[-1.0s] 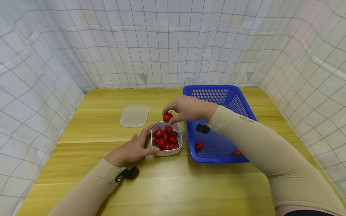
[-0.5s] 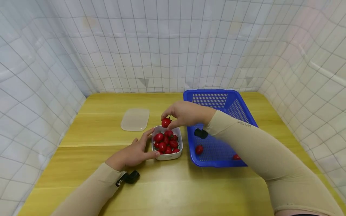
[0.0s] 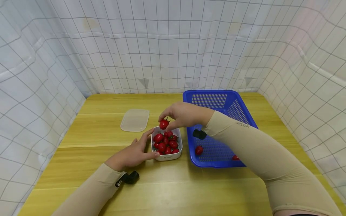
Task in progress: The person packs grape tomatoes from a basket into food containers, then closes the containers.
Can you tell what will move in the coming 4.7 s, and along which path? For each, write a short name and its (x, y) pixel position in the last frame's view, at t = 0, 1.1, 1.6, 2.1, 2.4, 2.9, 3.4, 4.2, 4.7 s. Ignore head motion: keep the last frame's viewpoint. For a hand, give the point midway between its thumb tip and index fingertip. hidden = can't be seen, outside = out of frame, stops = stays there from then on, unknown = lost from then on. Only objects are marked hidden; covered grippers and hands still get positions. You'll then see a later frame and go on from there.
red grape tomato: (164, 124) (157, 142) stops
red grape tomato: (199, 151) (199, 151) (199, 150) (200, 141) (200, 130) (200, 124) (196, 120) (181, 120) (169, 125)
right hand: (157, 127) (195, 148) (196, 151) (196, 143) (196, 133) (195, 127) (191, 123) (175, 123) (164, 128)

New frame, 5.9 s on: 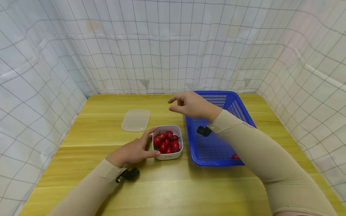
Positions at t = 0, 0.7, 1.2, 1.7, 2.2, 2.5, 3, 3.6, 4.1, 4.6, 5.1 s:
left hand: (152, 139) (119, 111) (117, 117) (120, 124) (122, 123) (123, 122) (126, 122) stops
right hand: (163, 107) (139, 101) (133, 118) (139, 128) (135, 120) (138, 125) (138, 125) (142, 123) stops

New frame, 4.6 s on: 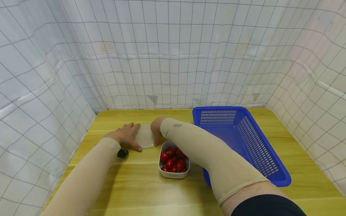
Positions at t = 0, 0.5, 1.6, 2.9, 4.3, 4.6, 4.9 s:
translucent plastic lid: (145, 136) (147, 137) (145, 134) (161, 125) (174, 142) stops
left hand: (136, 135) (137, 137) (135, 132) (148, 112) (158, 138) (157, 140) (157, 143)
right hand: (152, 140) (151, 138) (145, 123) (164, 113) (176, 141) stops

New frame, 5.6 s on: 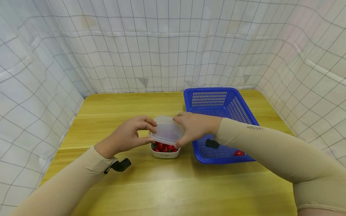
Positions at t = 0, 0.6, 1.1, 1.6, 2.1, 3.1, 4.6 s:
translucent plastic lid: (167, 131) (166, 137) (166, 138) (166, 138) (165, 138) stops
left hand: (149, 138) (149, 148) (148, 151) (154, 140) (154, 138) stops
right hand: (168, 131) (168, 141) (169, 140) (168, 139) (169, 140) (166, 137) (165, 142)

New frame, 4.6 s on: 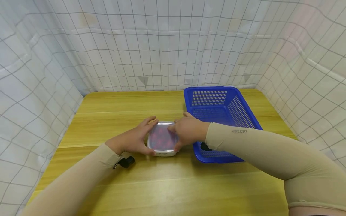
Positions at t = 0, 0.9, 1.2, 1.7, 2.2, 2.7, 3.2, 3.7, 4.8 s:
right hand: (165, 141) (169, 139) (169, 139) (169, 139) (166, 136) (170, 137) (171, 137) (173, 140) (171, 141)

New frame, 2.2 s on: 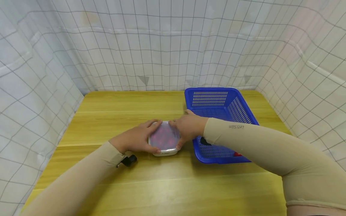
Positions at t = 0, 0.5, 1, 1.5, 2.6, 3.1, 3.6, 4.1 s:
left hand: (156, 135) (153, 134) (151, 135) (151, 135) (149, 133) (149, 135) stops
right hand: (166, 135) (170, 137) (171, 137) (173, 140) (171, 141) (167, 139) stops

